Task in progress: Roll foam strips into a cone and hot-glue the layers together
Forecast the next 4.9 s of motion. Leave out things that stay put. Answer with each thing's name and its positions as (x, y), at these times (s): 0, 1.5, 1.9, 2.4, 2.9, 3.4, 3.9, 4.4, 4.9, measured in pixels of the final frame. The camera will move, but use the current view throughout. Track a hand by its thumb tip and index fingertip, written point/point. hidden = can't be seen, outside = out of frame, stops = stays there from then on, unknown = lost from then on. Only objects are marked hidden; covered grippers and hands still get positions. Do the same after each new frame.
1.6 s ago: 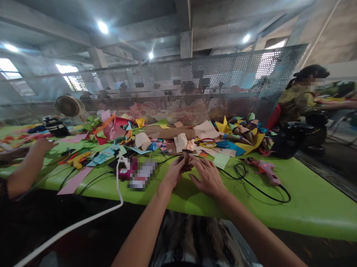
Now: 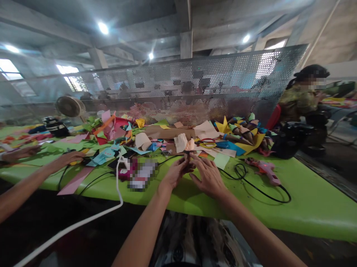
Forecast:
left hand: (190, 161)/(190, 159) (189, 161)/(190, 158) (189, 161)/(190, 158) (189, 160)/(183, 156) (188, 162)/(185, 157) (193, 162)/(189, 162) stops
right hand: (193, 174)/(190, 165) (193, 172)/(191, 165) (193, 171)/(191, 163) (202, 161)/(202, 165) (202, 160)/(205, 170) (191, 172)/(187, 165) stops

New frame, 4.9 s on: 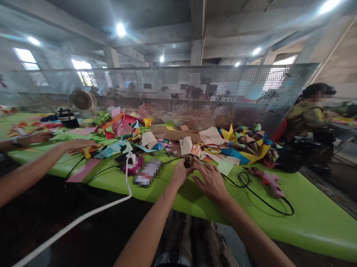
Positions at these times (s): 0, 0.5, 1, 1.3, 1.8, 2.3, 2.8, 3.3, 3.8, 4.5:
left hand: (199, 166)/(194, 163) (198, 165)/(193, 162) (196, 165)/(191, 161) (196, 165)/(191, 162) (192, 166)/(190, 161) (191, 168)/(190, 162) (191, 161)/(189, 158) (193, 160)/(192, 159) (193, 161)/(193, 159) (194, 163)/(187, 158)

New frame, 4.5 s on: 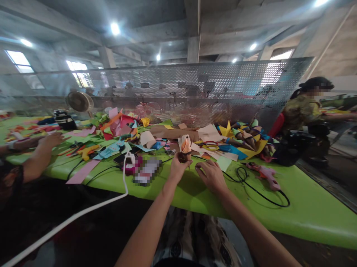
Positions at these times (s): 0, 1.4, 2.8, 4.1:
brown foam cone with peach top: (185, 152) (187, 155) (189, 156) (204, 155)
right hand: (197, 168)/(196, 169) (196, 169)/(193, 165) (190, 175)/(188, 168) (201, 162)/(202, 160)

